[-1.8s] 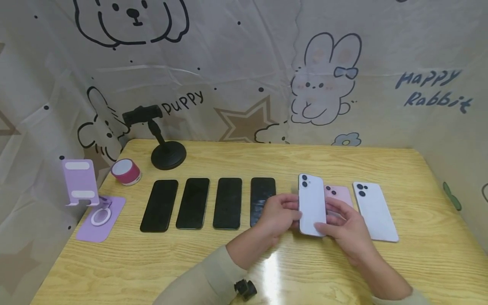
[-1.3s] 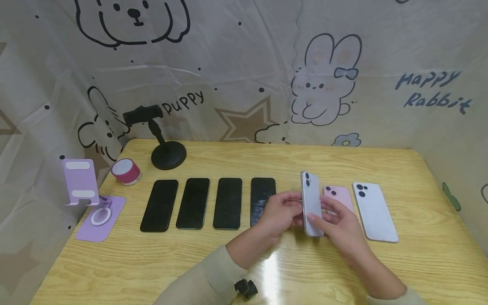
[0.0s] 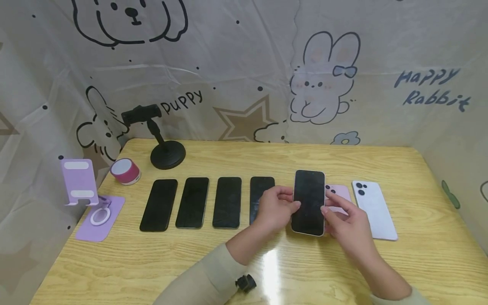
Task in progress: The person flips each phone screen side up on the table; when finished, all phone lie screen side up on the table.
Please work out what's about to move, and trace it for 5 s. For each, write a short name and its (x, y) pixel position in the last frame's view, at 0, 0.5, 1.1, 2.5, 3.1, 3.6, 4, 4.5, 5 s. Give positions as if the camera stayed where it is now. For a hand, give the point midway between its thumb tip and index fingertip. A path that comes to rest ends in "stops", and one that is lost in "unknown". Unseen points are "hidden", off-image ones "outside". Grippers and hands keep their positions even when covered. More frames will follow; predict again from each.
white phone: (309, 202) (307, 202) (302, 201) stops
left hand: (296, 197) (294, 199) (290, 197) (299, 199) (330, 213) (334, 217) (335, 216) (334, 215) (331, 210)
right hand: (319, 199) (319, 200) (314, 202) (321, 204) (349, 210) (352, 212) (354, 210) stops

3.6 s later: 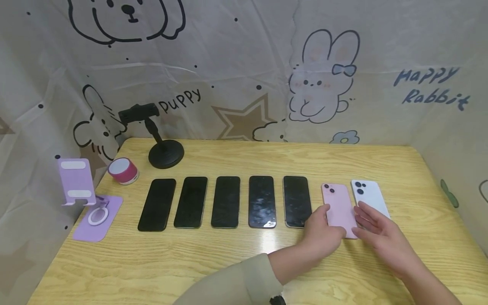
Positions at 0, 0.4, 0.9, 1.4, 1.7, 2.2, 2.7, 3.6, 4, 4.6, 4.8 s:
pink phone: (340, 210) (340, 209) (342, 209) (345, 207) (348, 205) (349, 204) (349, 205) (347, 208) (348, 206) (340, 202) (337, 201)
left hand: (333, 216) (334, 216) (333, 215) (330, 210) (329, 210) (337, 207) (342, 202) (341, 202) (334, 198) (326, 197) (326, 197)

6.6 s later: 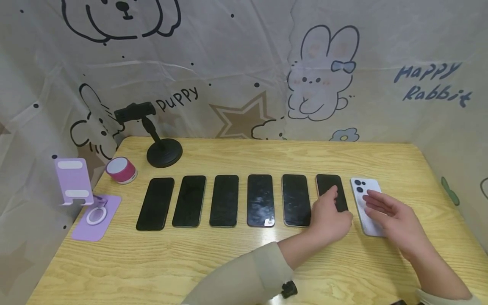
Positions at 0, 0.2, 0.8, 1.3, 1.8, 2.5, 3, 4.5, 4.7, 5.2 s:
large pale blue phone: (372, 206) (372, 206) (373, 208) (376, 208) (380, 208) (388, 210) (393, 215) (382, 207) (380, 205) (378, 205)
left hand: (339, 197) (354, 202) (369, 209) (364, 207) (363, 208) (376, 199) (383, 198) (362, 204) (365, 206) (371, 207)
right hand: (361, 197) (374, 199) (386, 210) (387, 212) (393, 214) (387, 215) (389, 212) (391, 206) (390, 204) (387, 201)

